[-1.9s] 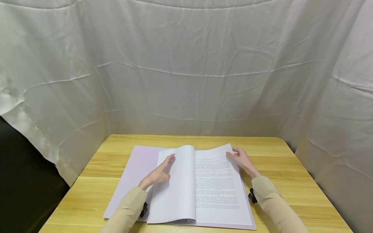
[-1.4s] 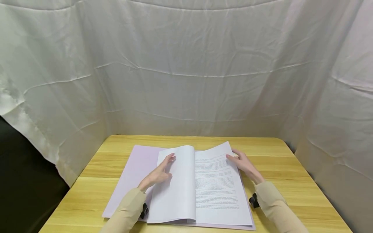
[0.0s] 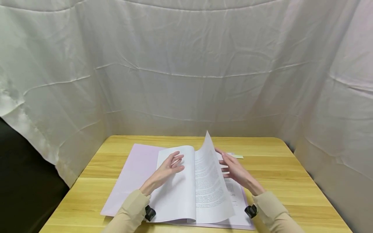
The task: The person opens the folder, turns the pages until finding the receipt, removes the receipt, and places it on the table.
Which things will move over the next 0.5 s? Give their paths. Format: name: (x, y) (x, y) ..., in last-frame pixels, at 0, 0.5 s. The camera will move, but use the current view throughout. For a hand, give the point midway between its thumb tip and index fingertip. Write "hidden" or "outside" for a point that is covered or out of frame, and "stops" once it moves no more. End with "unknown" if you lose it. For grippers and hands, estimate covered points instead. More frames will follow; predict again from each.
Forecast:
white printed page: (211, 180) (203, 180)

